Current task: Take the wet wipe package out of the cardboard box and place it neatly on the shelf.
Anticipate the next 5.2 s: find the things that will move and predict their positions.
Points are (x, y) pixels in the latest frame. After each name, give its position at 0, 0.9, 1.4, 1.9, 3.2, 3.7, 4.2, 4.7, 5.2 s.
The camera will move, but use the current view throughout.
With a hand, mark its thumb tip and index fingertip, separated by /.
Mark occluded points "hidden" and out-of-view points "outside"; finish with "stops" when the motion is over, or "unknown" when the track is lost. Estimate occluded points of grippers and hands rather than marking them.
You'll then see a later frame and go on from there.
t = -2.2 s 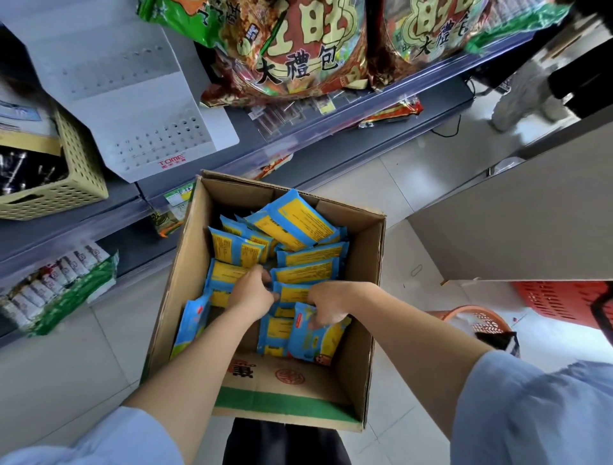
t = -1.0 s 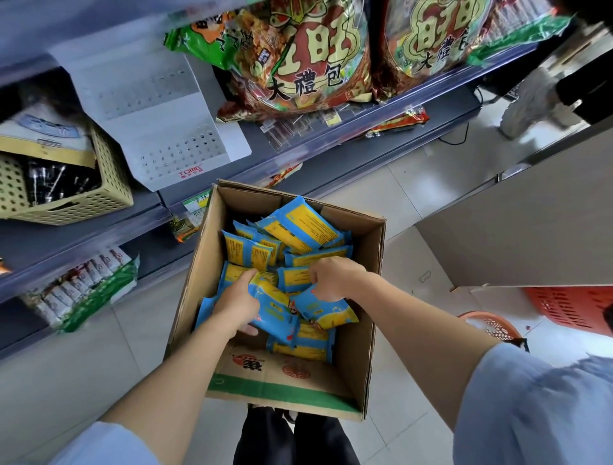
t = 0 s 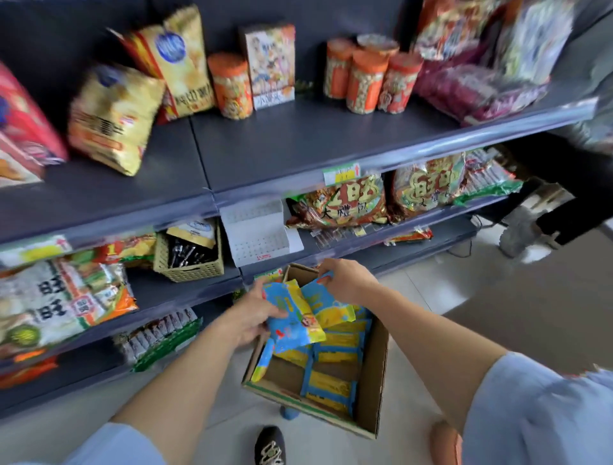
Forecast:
blue and yellow wet wipe pack: (329, 303) outside hidden hidden outside outside outside hidden hidden
blue and yellow wet wipe pack: (292, 314) outside hidden hidden outside outside outside outside outside
left hand: (287, 317)/(272, 279) outside unknown
right hand: (326, 276)/(321, 278) outside unknown

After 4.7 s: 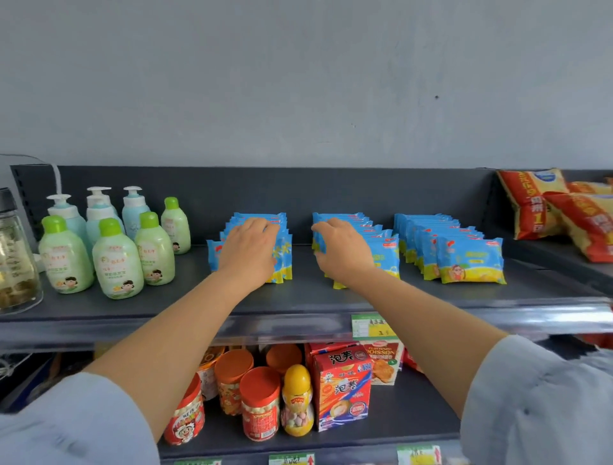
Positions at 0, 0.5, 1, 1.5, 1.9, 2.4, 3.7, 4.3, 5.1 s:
left hand: (274, 254)/(273, 229) (433, 298)/(434, 265) outside outside outside outside outside outside outside
right hand: (322, 247)/(315, 223) (490, 304)/(484, 276) outside outside outside outside outside outside outside

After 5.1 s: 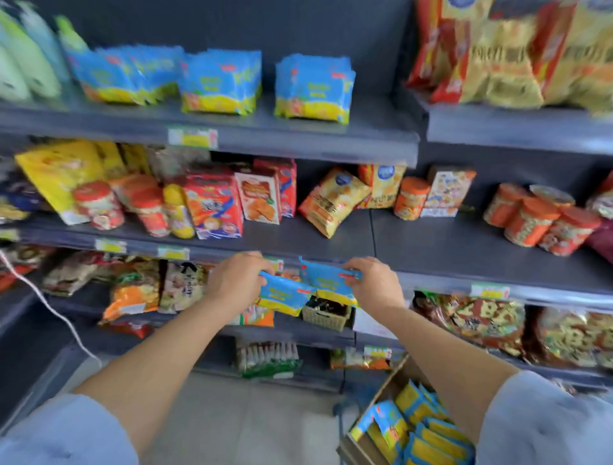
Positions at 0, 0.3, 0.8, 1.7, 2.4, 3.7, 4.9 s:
blue and yellow wet wipe pack: (329, 282) (258, 227) (154, 132) (119, 75) (138, 85) hidden hidden
blue and yellow wet wipe pack: (284, 293) (209, 246) (103, 161) (69, 82) (88, 86) (105, 83) hidden
left hand: (263, 274)/(273, 269) (179, 223)/(192, 217) (71, 137)/(77, 127) (38, 62)/(42, 50) (61, 74)/(65, 56) (95, 75)/(91, 47) (354, 235)/(365, 214)
right hand: (346, 273)/(344, 265) (269, 212)/(267, 200) (154, 110)/(162, 100) (123, 60)/(122, 51) (131, 73)/(131, 61) (141, 66)/(143, 47) (412, 264)/(422, 246)

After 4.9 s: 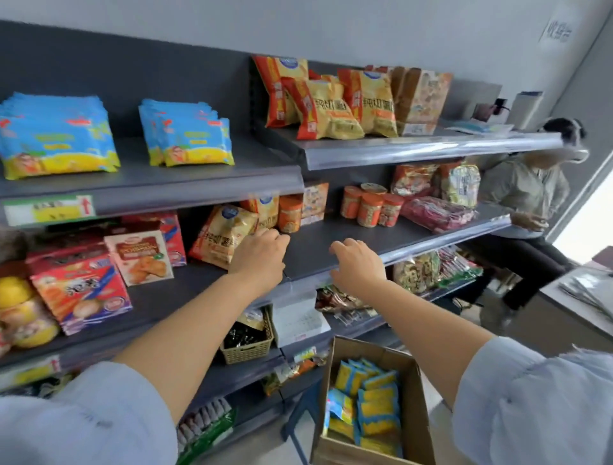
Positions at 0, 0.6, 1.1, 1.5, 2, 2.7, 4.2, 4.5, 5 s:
blue and yellow wet wipe pack: (340, 406) (340, 406) (340, 406) (344, 401) (357, 390) (329, 329) outside outside outside
blue and yellow wet wipe pack: (379, 422) (379, 422) (379, 422) (381, 413) (389, 423) (355, 317) outside outside outside
left hand: (283, 259)/(284, 239) (345, 334)/(348, 326) (344, 389)/(347, 390) (342, 412)/(331, 384) (348, 391)/(347, 372) (311, 320)/(312, 311) outside outside outside
right hand: (334, 266)/(334, 250) (374, 341)/(373, 330) (378, 395)/(376, 385) (364, 418)/(357, 397) (390, 398)/(390, 386) (361, 307)/(359, 301) outside outside outside

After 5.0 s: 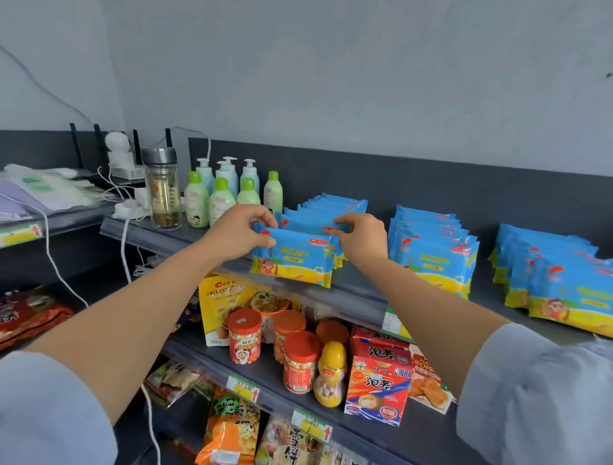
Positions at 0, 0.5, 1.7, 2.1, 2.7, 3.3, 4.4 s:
blue and yellow wet wipe pack: (294, 257) (290, 238) (280, 242) (280, 242) hidden hidden hidden
blue and yellow wet wipe pack: (316, 235) (329, 236) hidden hidden hidden hidden hidden
left hand: (275, 243)/(276, 232) (280, 227)/(285, 220) (311, 232)/(313, 205) (384, 258)/(391, 233) outside outside outside
right hand: (338, 228)/(337, 218) (341, 235)/(341, 227) (364, 247)/(360, 222) (445, 284)/(453, 263) outside outside outside

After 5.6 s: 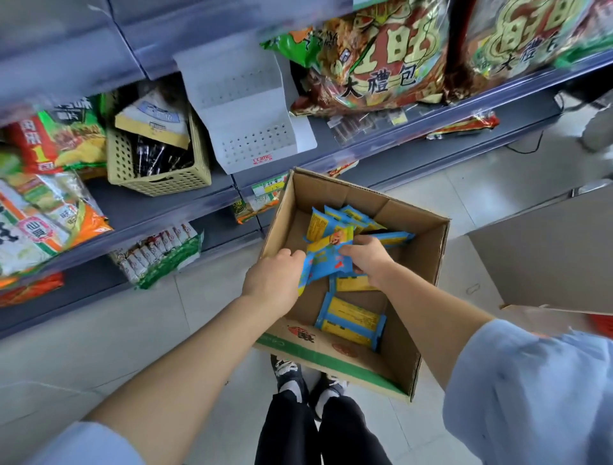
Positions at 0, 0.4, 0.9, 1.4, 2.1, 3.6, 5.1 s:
blue and yellow wet wipe pack: (304, 273) (299, 277) (299, 269) (286, 276) (145, 240) hidden hidden
blue and yellow wet wipe pack: (330, 251) (348, 243) (353, 231) (334, 231) (236, 138) hidden hidden
left hand: (288, 279)/(295, 260) (291, 265)/(298, 251) (297, 245)/(280, 184) (283, 246)/(273, 238) (113, 216)/(131, 194) unknown
right hand: (335, 249)/(338, 248) (357, 215)/(359, 209) (316, 183)/(334, 204) (348, 262)/(342, 234) (266, 105)/(250, 71) unknown

